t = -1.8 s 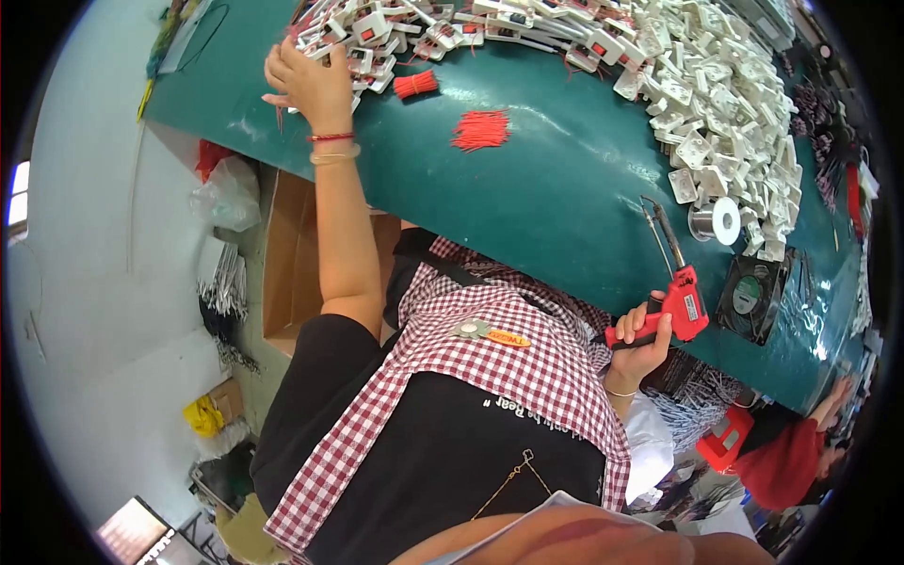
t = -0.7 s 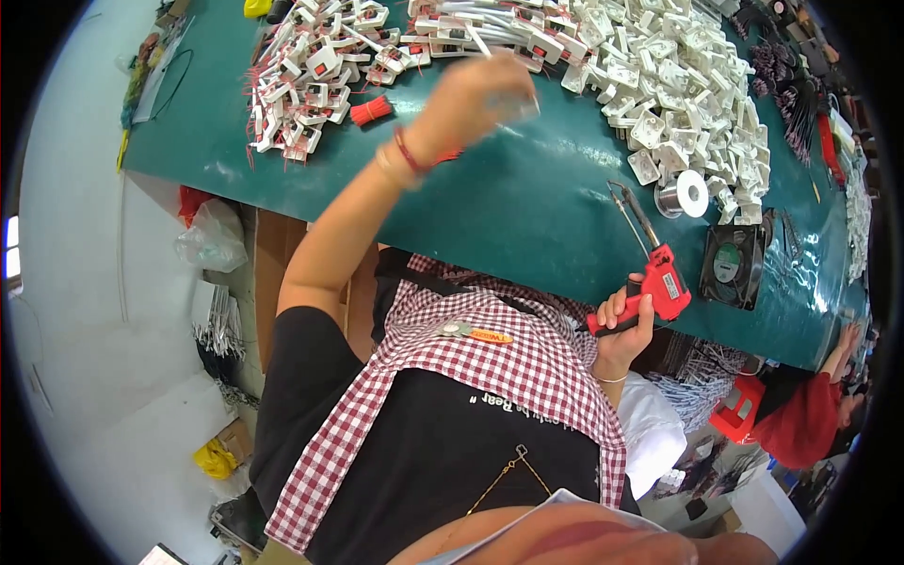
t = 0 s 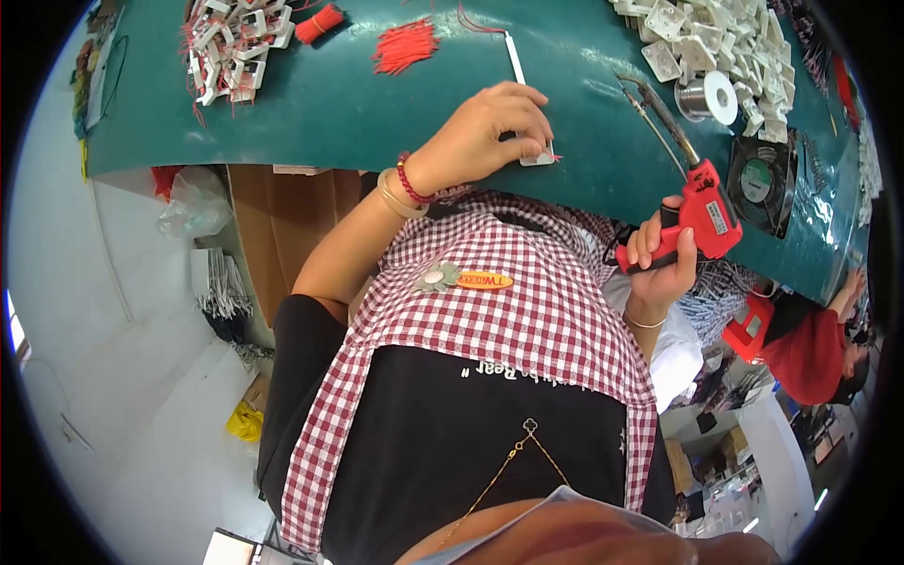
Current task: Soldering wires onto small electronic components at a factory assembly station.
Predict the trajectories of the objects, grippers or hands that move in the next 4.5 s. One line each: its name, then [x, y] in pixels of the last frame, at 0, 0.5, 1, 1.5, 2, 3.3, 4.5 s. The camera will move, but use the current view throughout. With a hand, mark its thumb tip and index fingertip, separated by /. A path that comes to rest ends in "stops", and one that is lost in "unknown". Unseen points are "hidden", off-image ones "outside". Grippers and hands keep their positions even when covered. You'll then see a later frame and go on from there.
red soldering gun: [708, 209] [714, 225] [717, 236] [685, 227] [687, 220] [691, 218] [704, 219]
left hand: [540, 145]/[536, 141] [541, 146]/[537, 141] [536, 111]/[538, 105] [535, 121]/[529, 115] [532, 126]/[528, 121] [535, 122]/[532, 120] [528, 117]/[531, 108]
right hand: [694, 227]/[670, 195] [699, 246]/[674, 212] [702, 263]/[678, 227] [669, 252]/[649, 227] [668, 249]/[649, 233] [671, 248]/[652, 237] [690, 246]/[666, 224]

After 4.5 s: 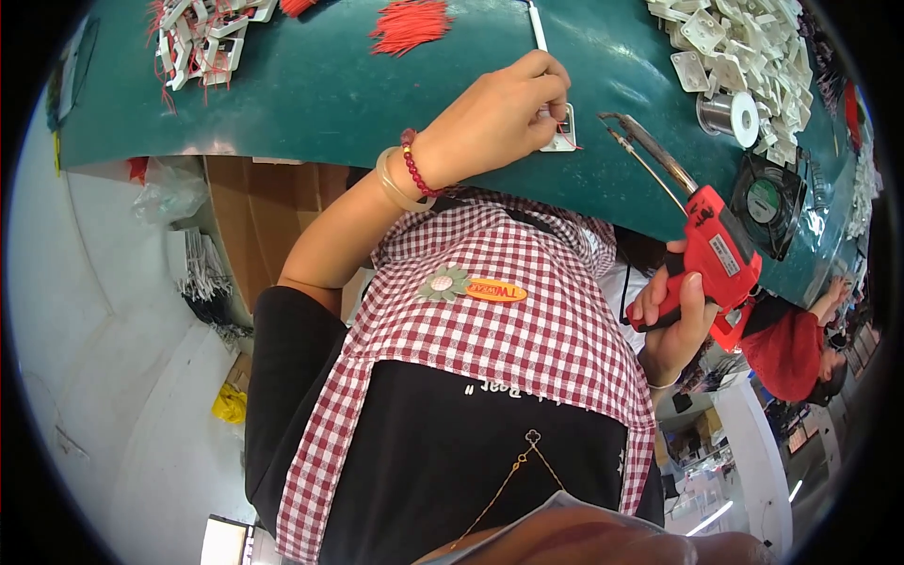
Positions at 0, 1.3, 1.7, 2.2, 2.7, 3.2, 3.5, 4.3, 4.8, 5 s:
red soldering gun: [718, 244] [695, 248] [698, 247] [698, 249] [701, 248] [708, 249] [702, 247] [715, 249] stops
left hand: [547, 114]/[551, 104] [550, 125]/[555, 119] [551, 125]/[552, 122] [551, 125]/[553, 123] [555, 126]/[556, 121] [554, 127]/[557, 123] [555, 127]/[557, 123] [553, 126]/[557, 123] [551, 125]/[550, 121] [549, 124]/[549, 120]
right hand: [701, 270]/[677, 241] [677, 275]/[656, 252] [678, 274]/[658, 256] [677, 275]/[658, 259] [683, 276]/[661, 260] [689, 276]/[667, 254] [684, 274]/[664, 258] [698, 273]/[676, 246] stops

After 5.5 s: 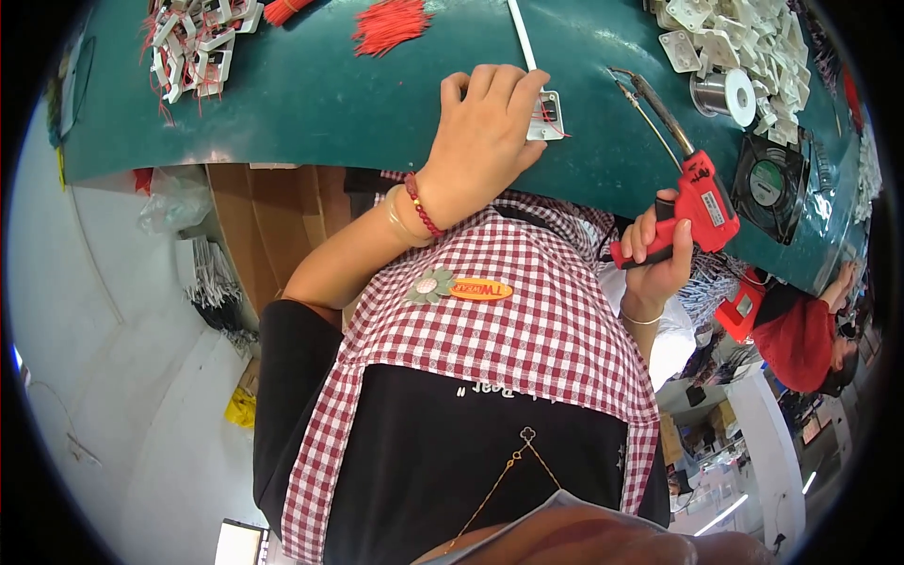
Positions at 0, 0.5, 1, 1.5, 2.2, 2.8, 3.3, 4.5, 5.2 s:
red soldering gun: [703, 202] [699, 188] [695, 183] [699, 182] [717, 209] [725, 210] [724, 213] [727, 220] [734, 218]
white switch housing with stem and red wires: [544, 109] [542, 92] [149, 46] hidden hidden hidden hidden hidden hidden
white switch housing with stem and red wires: hidden hidden outside outside outside [540, 79] [551, 86] [482, 94] [526, 112]
left hand: [527, 139]/[544, 79] [519, 114]/[545, 92] [179, 22]/[120, 58] outside outside outside outside [473, 81]/[499, 76] [505, 136]/[511, 130]
right hand: [692, 220]/[664, 188] [687, 206]/[658, 175] [687, 202]/[659, 173] [688, 200]/[661, 171] [701, 225]/[678, 190] [713, 223]/[691, 189] [711, 223]/[697, 193] [710, 235]/[691, 197] [719, 232]/[695, 192]

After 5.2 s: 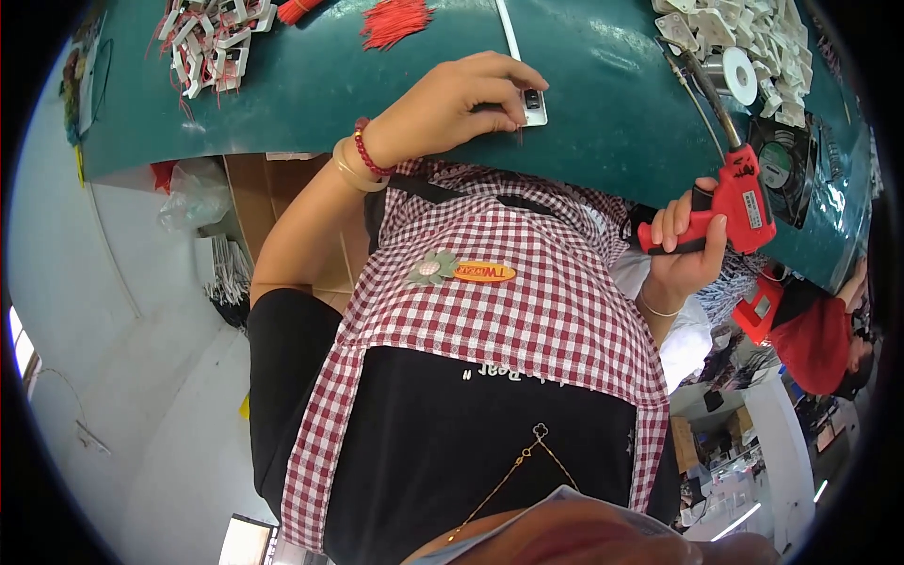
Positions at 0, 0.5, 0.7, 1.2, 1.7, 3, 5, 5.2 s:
red soldering gun: [743, 201] [719, 236] [702, 228] [688, 213] [689, 212] [703, 210] hidden [731, 220]
left hand: [508, 124]/[513, 117] [521, 95]/[520, 88] [510, 96]/[507, 92] [511, 98]/[505, 95] [512, 98]/[506, 94] [517, 97]/[512, 95] outside outside
right hand: [728, 216]/[702, 175] [700, 266]/[676, 217] [680, 257]/[659, 220] [663, 244]/[648, 226] [662, 242]/[646, 231] [683, 240]/[661, 212] unknown

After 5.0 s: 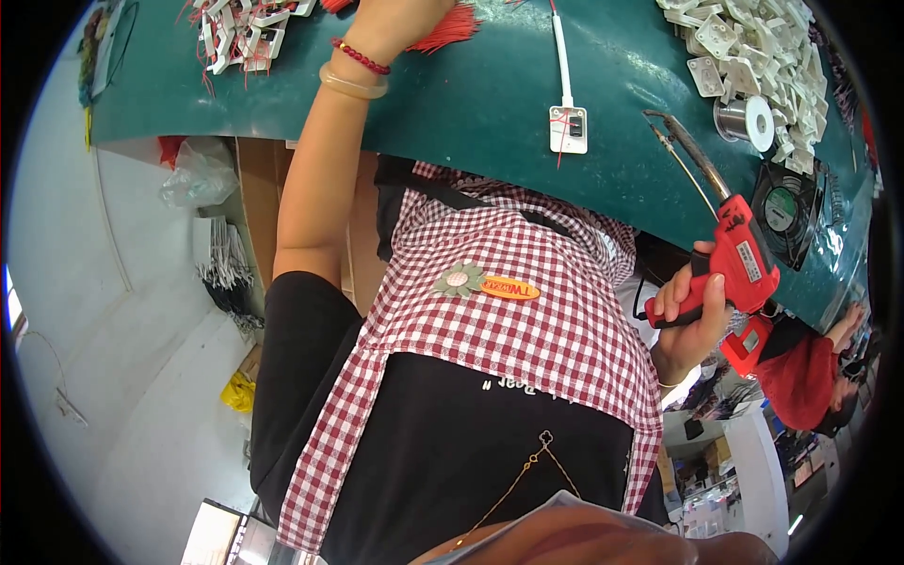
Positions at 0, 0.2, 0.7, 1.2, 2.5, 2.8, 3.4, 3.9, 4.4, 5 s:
red soldering gun: hidden [737, 255] [709, 254] [705, 258] [719, 256] [716, 253] [737, 253] [742, 254] [739, 246] [736, 239]
white switch housing with stem and red wires: [568, 121] [568, 121] [574, 128] [575, 131] [577, 132] [577, 132] [575, 130] [567, 127] [569, 109] outside
left hand: outside [487, 6]/outside [560, 126]/[556, 122] [559, 131]/[558, 128] [558, 130]/[561, 127] [559, 131]/[562, 128] [558, 129]/[559, 126] [558, 147]/[570, 105] [557, 128]/[582, 96] outside

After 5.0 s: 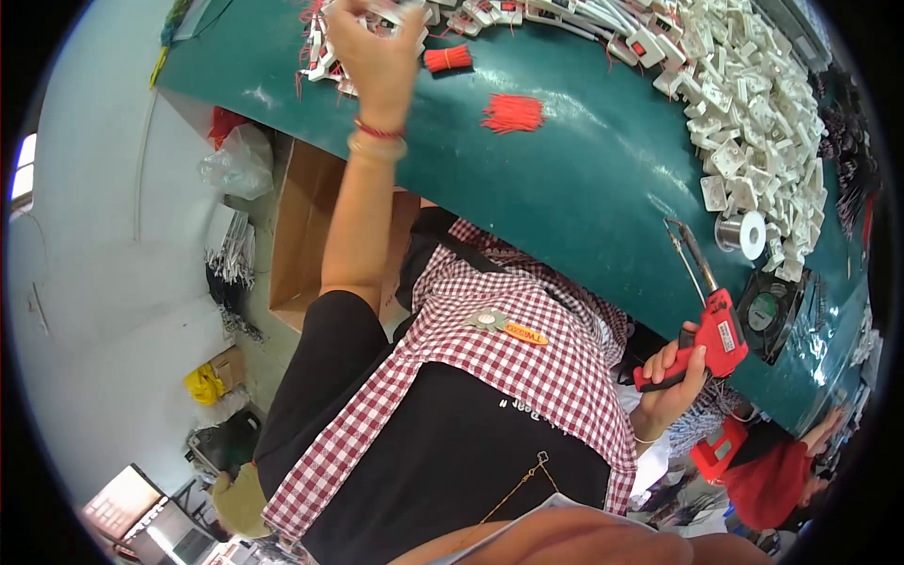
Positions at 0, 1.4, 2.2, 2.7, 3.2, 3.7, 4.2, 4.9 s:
red soldering gun: [718, 331] [722, 328] [734, 337] [730, 348] [704, 315] [706, 307] stops
left hand: [422, 14]/outside outside [585, 221]/[617, 214] [600, 214]/[600, 209] [595, 193]/[591, 190] [600, 197]/[597, 195] stops
right hand: [706, 347]/[691, 320] [708, 345]/[695, 319] [719, 351]/[704, 321] [714, 361]/[700, 331] [687, 333]/[672, 311] [688, 326]/[674, 315] stops

